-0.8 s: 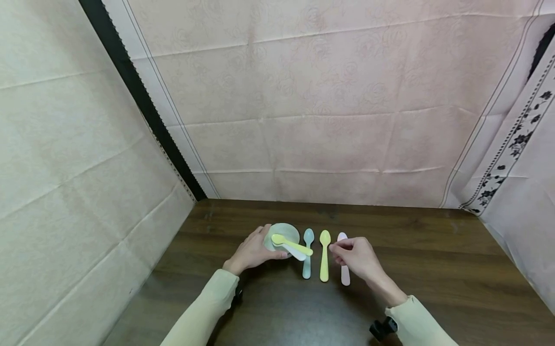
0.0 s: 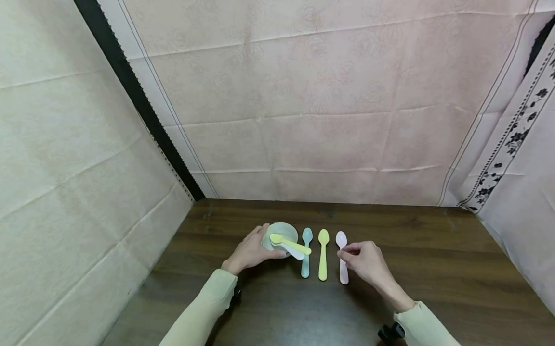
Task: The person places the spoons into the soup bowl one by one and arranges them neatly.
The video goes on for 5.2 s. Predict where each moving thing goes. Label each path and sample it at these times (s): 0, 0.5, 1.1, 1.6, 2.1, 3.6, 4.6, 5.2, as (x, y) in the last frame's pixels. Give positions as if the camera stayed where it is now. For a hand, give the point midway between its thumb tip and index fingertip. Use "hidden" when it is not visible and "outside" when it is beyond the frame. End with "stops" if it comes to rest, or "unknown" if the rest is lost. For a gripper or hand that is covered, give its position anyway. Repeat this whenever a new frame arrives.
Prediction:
right hand: (337, 254) (341, 260) (341, 262) (343, 267) (342, 269) (341, 274) stops

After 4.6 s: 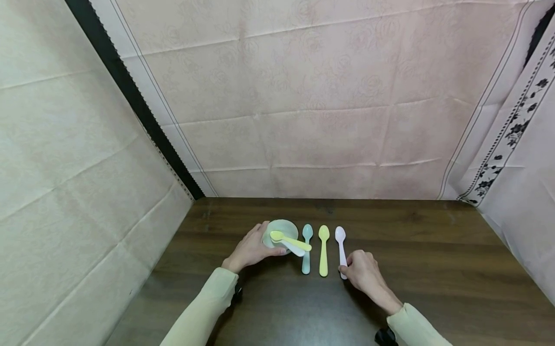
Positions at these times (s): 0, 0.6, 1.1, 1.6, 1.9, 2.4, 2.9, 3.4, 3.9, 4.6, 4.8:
pale pink plastic spoon: (342, 253) (341, 252) (340, 251) (340, 251) (340, 251) (340, 251) (340, 249) (340, 248) (340, 244) (337, 240) (336, 239)
right hand: (341, 270) (339, 270) (339, 270) (339, 269) (340, 269) (340, 268) (341, 267) (341, 264) (341, 260) (340, 253) (339, 252)

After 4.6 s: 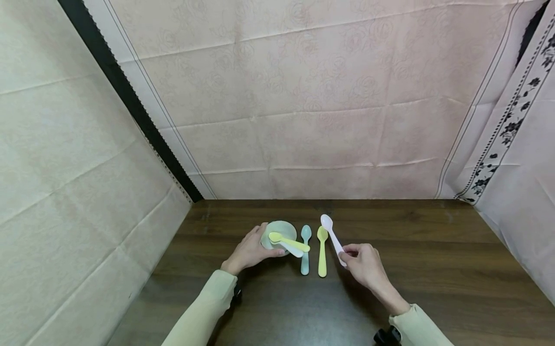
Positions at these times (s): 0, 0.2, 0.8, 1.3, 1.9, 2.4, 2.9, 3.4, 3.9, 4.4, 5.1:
pale pink plastic spoon: (335, 240) (334, 240) (327, 238) (318, 236) (314, 235) (309, 236) (306, 236) (302, 235) (300, 235) (293, 238) (291, 238)
right hand: (338, 254) (337, 253) (331, 249) (324, 246) (320, 244) (316, 243) (315, 243) (312, 243) (310, 241) (306, 241) (303, 239)

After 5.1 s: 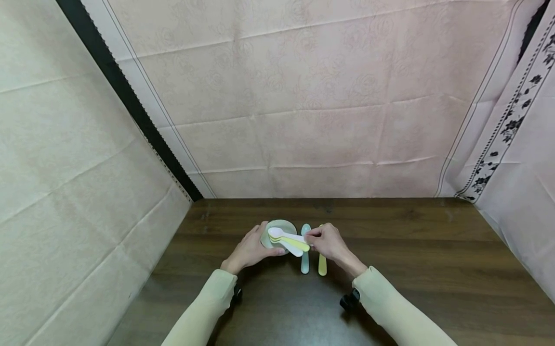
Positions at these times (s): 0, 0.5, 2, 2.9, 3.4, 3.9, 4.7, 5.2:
right hand: (302, 238) (300, 237) (316, 243) (321, 255) (322, 260) (322, 263) (319, 268) (319, 268)

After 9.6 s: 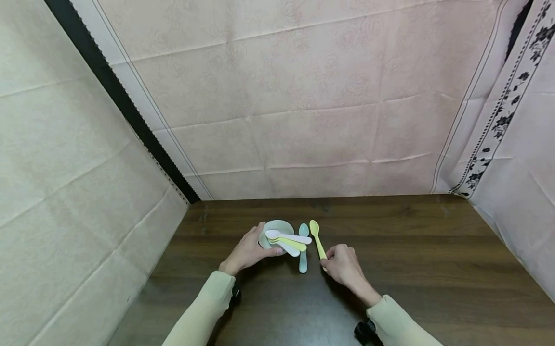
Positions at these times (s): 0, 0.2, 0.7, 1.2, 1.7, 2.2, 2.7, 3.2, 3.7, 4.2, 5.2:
yellow plastic spoon: (319, 245) (319, 244) (318, 241) (318, 237) (316, 233) (313, 233) (310, 232) (309, 232) (307, 231) (302, 231) (293, 229)
right hand: (321, 263) (321, 262) (321, 258) (322, 253) (321, 247) (318, 244) (317, 243) (316, 242) (317, 238) (313, 236) (306, 232)

